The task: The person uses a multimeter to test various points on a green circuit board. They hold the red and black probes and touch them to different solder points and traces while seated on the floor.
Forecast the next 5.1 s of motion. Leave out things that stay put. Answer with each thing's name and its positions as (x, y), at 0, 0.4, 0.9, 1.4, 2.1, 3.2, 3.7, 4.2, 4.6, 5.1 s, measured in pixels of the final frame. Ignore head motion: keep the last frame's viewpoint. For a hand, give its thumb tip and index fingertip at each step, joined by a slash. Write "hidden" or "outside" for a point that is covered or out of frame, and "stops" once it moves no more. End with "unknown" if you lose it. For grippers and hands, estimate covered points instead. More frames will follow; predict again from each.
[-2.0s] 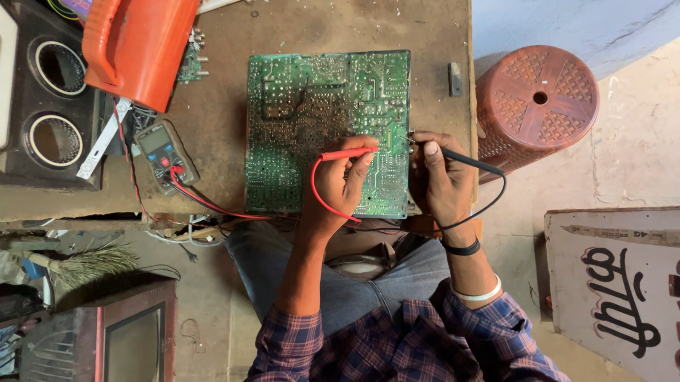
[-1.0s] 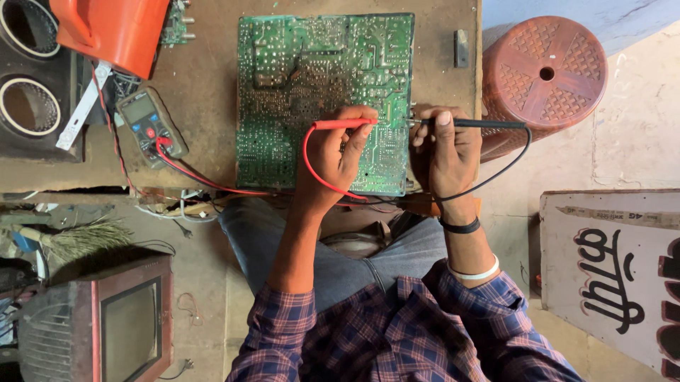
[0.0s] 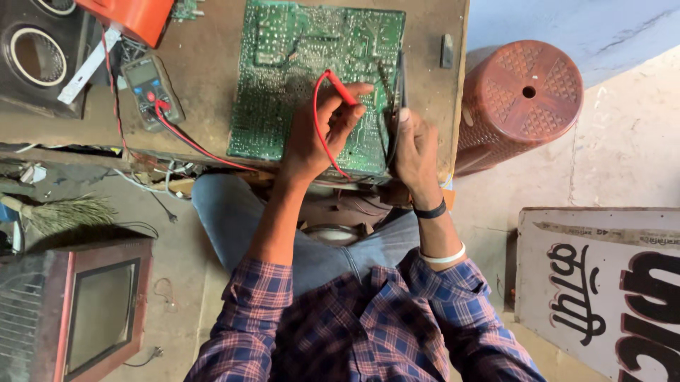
red multimeter probe: (342, 89) (353, 131) (364, 114) (347, 114) (337, 135) stops
black multimeter probe: (403, 87) (387, 115) (388, 120) (379, 116) (409, 96) (391, 105) (402, 118) stops
left hand: (362, 110)/(364, 91) (367, 126)/(368, 106) (373, 131)/(372, 101) (370, 124)/(367, 113) (353, 110)/(356, 84) outside outside outside (227, 14)/(225, 12) outside
right hand: (403, 114)/(404, 139) (376, 127)/(393, 141) (397, 131)/(387, 129) (390, 126)/(393, 122) (410, 117)/(426, 119) (365, 138)/(411, 78) (388, 126)/(409, 83) (384, 127)/(406, 86) (390, 123)/(410, 86) (401, 118)/(416, 86)

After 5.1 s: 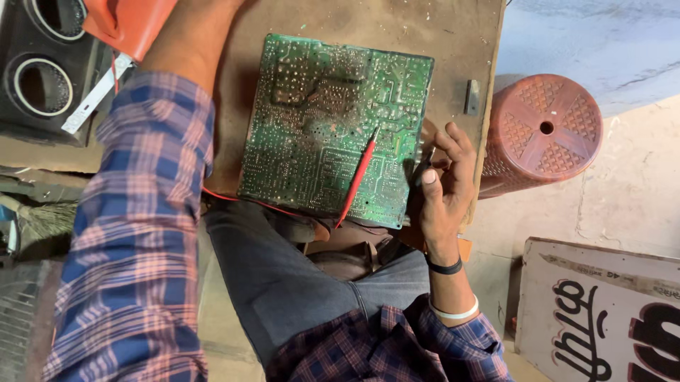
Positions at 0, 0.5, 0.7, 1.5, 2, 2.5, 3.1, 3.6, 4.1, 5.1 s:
small razor blade in paper wrapper: hidden (437, 146) (434, 148) (445, 148) (437, 157) (463, 121) (444, 84) (444, 96) (442, 102) (458, 100)
left hand: (306, 14)/(305, 7) (441, 135)/(439, 127) (435, 134)/(435, 126) (430, 143)/(429, 131) (426, 144)/(427, 135) (422, 143)/(429, 124) (422, 132)/(420, 108) (423, 134)/(421, 107) (421, 133)/(420, 109) (429, 134)/(432, 107)
right hand: (427, 173)/(443, 135) (438, 165)/(461, 136) (436, 155)/(457, 129) (440, 152)/(429, 149) (428, 157)/(435, 143) (463, 124)/(464, 117) (436, 88)/(443, 82) (436, 96)/(441, 91) (439, 103)/(441, 94) (448, 102)/(452, 94)

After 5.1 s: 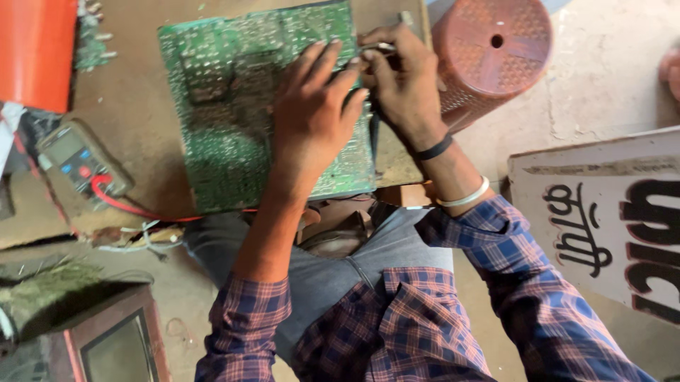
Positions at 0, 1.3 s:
small razor blade in paper wrapper: (378, 48) (356, 55)
right hand: (369, 54)/(370, 43) (358, 64)/(358, 44)

